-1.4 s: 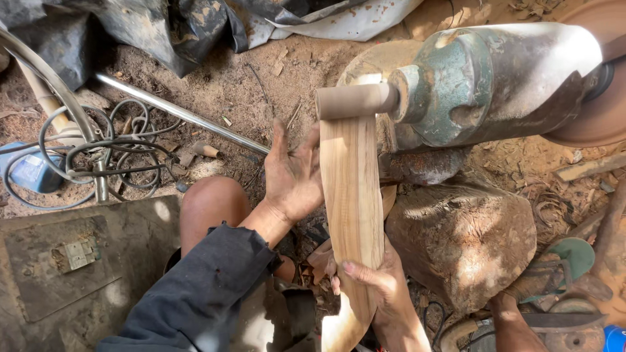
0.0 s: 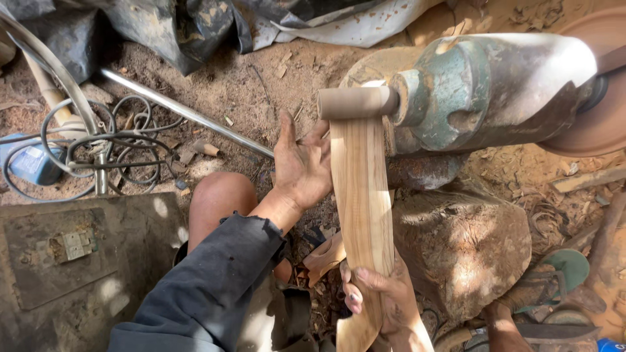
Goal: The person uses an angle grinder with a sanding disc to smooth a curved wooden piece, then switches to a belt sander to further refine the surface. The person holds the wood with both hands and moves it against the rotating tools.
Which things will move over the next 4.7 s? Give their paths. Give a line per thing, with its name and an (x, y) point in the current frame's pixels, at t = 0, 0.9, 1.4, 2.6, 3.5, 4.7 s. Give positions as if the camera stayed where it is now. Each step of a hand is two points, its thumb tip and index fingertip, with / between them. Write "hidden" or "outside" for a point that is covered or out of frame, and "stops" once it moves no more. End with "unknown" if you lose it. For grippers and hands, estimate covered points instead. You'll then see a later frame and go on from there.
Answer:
curved light wooden piece: (362, 227) (359, 236) (343, 116) (342, 262) (339, 254) (337, 159)
left hand: (280, 110)/(341, 106) (275, 124)/(331, 125) (238, 19)/(299, 0) (320, 208)/(312, 194) (282, 132)/(310, 137) (279, 38)/(310, 41)
right hand: (359, 267)/(356, 239) (353, 287)/(354, 258) (339, 158)/(337, 140) (359, 327)/(352, 306) (345, 307)/(349, 266) (334, 203)/(336, 185)

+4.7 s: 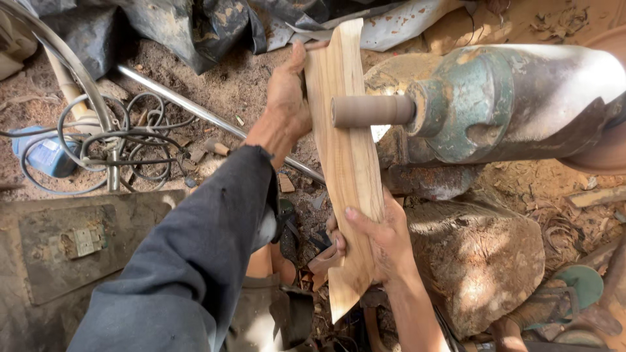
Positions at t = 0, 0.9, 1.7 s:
curved light wooden piece: (349, 166) (319, 192) (582, 299)
left hand: (295, 45)/(326, 48) (303, 213)/(297, 193) (491, 333)/(492, 293)
right hand: (346, 211)/(347, 192) (384, 293)/(379, 252) outside/(467, 351)

